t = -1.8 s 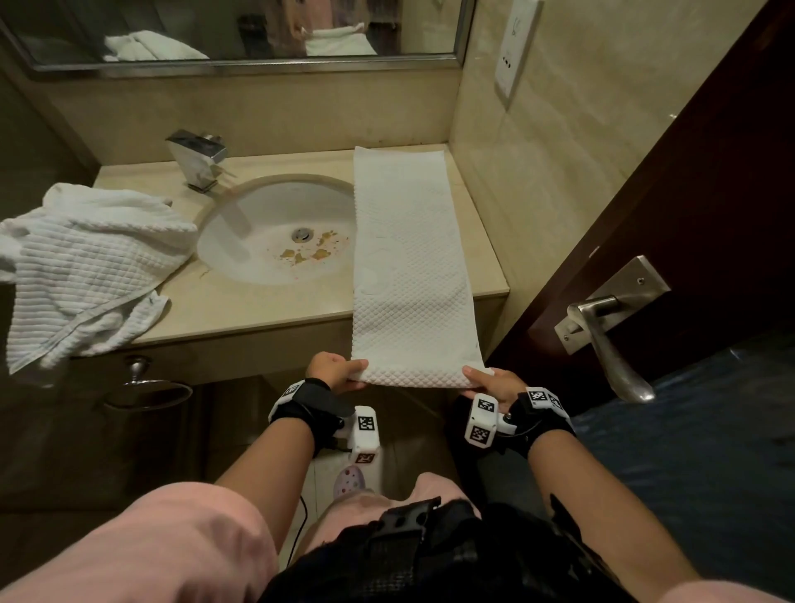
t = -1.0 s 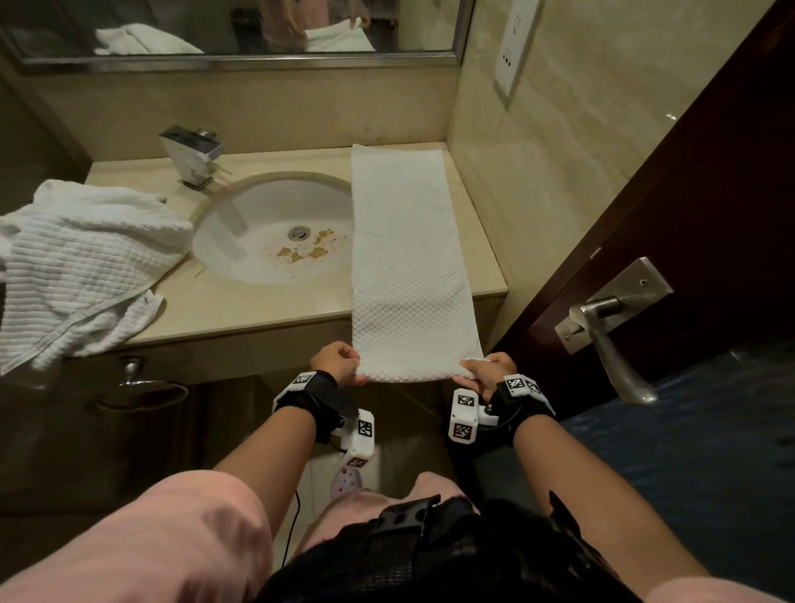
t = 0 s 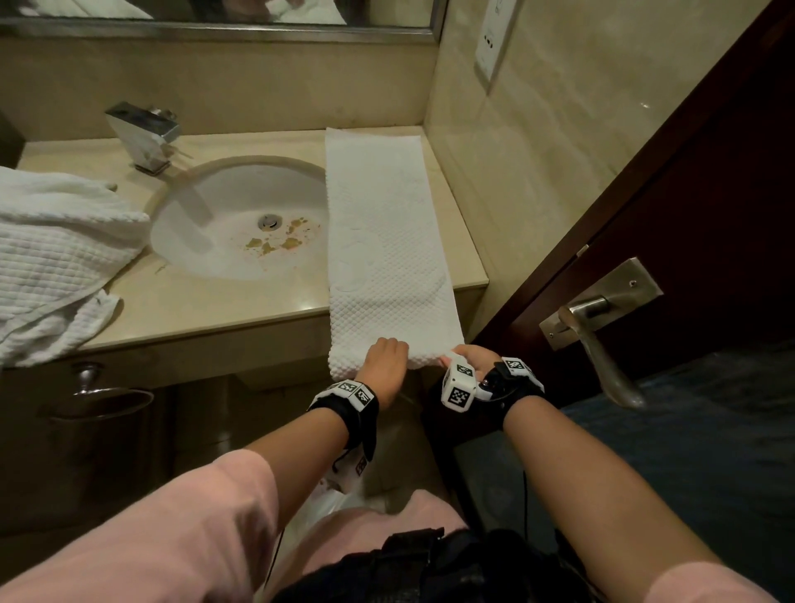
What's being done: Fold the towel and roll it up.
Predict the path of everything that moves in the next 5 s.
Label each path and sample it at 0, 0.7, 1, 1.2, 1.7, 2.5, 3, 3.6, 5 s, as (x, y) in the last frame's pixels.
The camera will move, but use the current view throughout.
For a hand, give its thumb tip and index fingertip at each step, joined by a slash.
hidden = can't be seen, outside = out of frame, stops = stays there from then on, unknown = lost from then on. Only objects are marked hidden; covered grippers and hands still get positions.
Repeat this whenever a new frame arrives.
white textured folded towel: (386, 252) (380, 242) (381, 236) (381, 233) (376, 226) (380, 221) (380, 224) (379, 218) (380, 209)
left hand: (388, 370)/(402, 349) (395, 344)/(394, 341) (401, 351)/(393, 342) (398, 347)/(390, 325) (378, 322)/(379, 322) (390, 323)/(388, 309) (388, 318)/(389, 302) (396, 313)/(390, 295) (385, 293)/(387, 277)
right hand: (448, 361)/(442, 359) (427, 348)/(416, 323) (404, 373)/(405, 351) (399, 341)/(402, 323) (405, 331)/(398, 312) (399, 328)/(402, 303) (398, 325)/(401, 306) (401, 292)/(401, 287) (393, 285)/(396, 282)

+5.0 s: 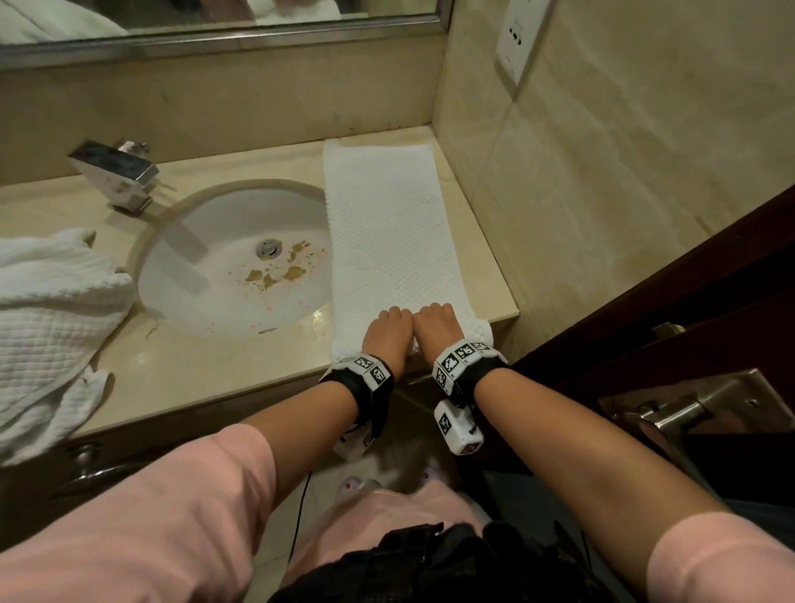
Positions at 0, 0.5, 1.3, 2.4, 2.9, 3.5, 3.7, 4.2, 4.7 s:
white textured folded towel: (393, 246) (392, 246) (393, 243) (391, 240) (393, 236) (391, 233) stops
left hand: (405, 344)/(406, 324) (414, 343)/(406, 323) (396, 341)/(397, 319) (406, 346)/(398, 319) (408, 341)/(401, 303) (388, 329)/(388, 308) (392, 339)/(389, 306) (394, 332)/(392, 302) (396, 310)/(389, 295)
right hand: (413, 333)/(416, 328) (419, 334)/(420, 323) (417, 332)/(419, 322) (415, 331)/(413, 310) (412, 324)/(408, 304) (415, 333)/(410, 308) (414, 331)/(403, 304) (423, 317)/(414, 306) (426, 320)/(413, 287)

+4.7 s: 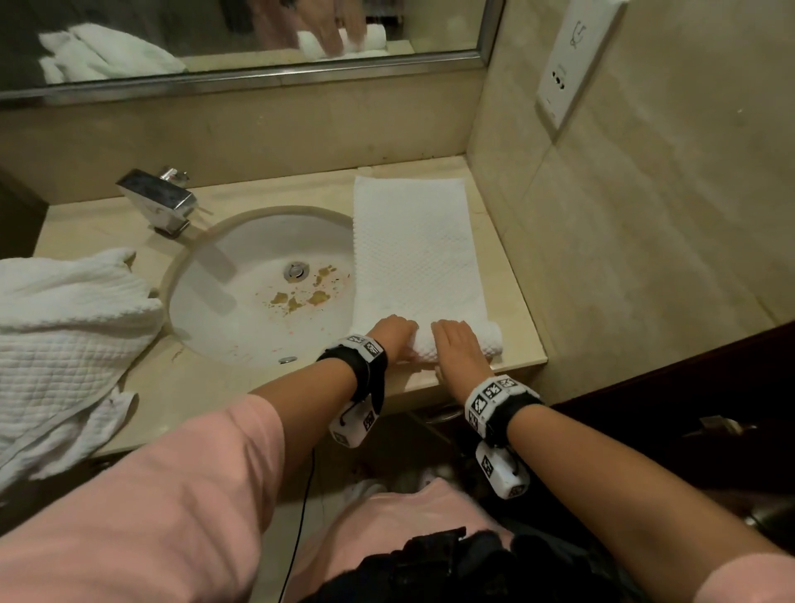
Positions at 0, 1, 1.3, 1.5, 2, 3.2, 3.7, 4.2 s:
left hand: (417, 349)/(411, 332) (410, 347)/(419, 310) (408, 341)/(419, 309) (410, 338)/(419, 309) (408, 329)/(416, 310) (409, 341)/(408, 327) (413, 336)/(413, 315) (412, 324)/(414, 312)
right hand: (447, 362)/(436, 326) (444, 365)/(433, 314) (440, 346)/(431, 311) (438, 346)/(431, 307) (439, 346)/(429, 310) (434, 354)/(430, 318) (455, 350)/(438, 312) (448, 334)/(440, 309)

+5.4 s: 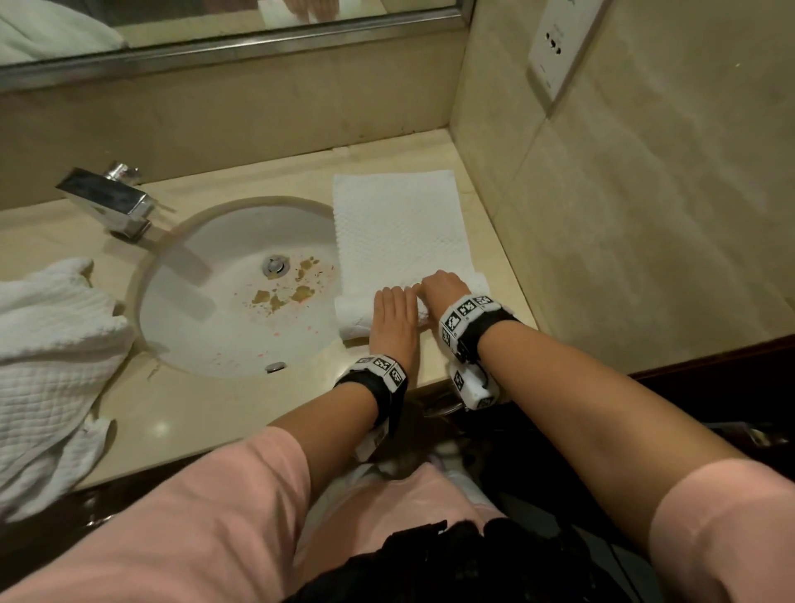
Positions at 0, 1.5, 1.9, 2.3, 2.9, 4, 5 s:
white textured folded towel: (402, 251) (402, 233) (401, 226) (398, 225) (398, 220) (395, 211) (397, 203)
left hand: (405, 323)/(402, 290) (397, 297)/(396, 290) (411, 287)/(398, 259) (396, 285)/(398, 274) (400, 267)/(397, 243) (391, 268)/(391, 244) (389, 250)/(388, 214)
right hand: (428, 296)/(424, 296) (409, 287)/(412, 266) (429, 289)/(415, 255) (421, 290)/(412, 250) (417, 274)/(409, 234) (418, 259)/(409, 225) (424, 255)/(411, 209)

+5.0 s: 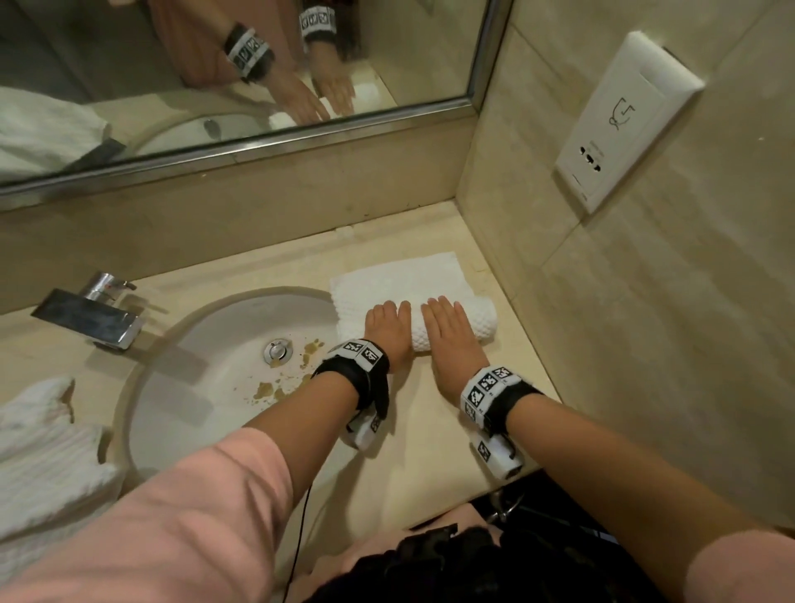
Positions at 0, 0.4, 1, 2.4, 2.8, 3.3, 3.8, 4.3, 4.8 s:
left hand: (407, 346)/(402, 306) (405, 339)/(403, 305) (404, 367)/(407, 311) (415, 359)/(400, 326) (412, 331)/(405, 308) (413, 340)/(402, 292) (407, 315)/(401, 284) (409, 316)/(401, 277) (410, 313)/(401, 263)
right hand: (446, 351)/(428, 303) (435, 337)/(421, 297) (433, 348)/(428, 310) (432, 339)/(423, 299) (431, 336)/(419, 301) (432, 331)/(417, 292) (425, 308)/(416, 276) (433, 308)/(417, 266) (415, 295)/(413, 258)

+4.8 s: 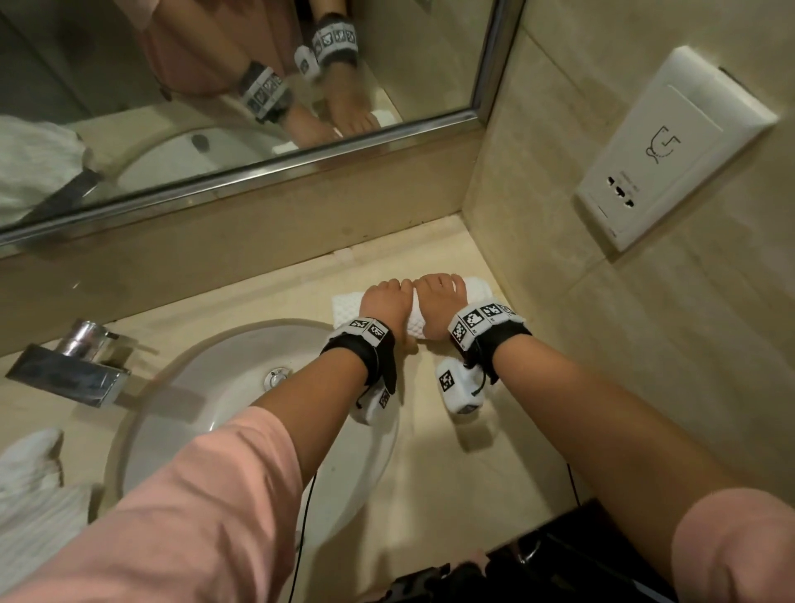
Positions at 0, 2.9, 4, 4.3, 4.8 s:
white textured folded towel: (415, 312) (409, 321) (434, 418) (444, 431) (423, 440)
left hand: (416, 346)/(405, 291) (373, 313)/(355, 322) (376, 401)/(380, 404) (381, 406)/(391, 417) (347, 404)/(360, 411)
right hand: (421, 326)/(418, 284) (447, 298)/(449, 305) (488, 407)/(489, 415) (502, 421)/(502, 423) (479, 432)/(475, 425)

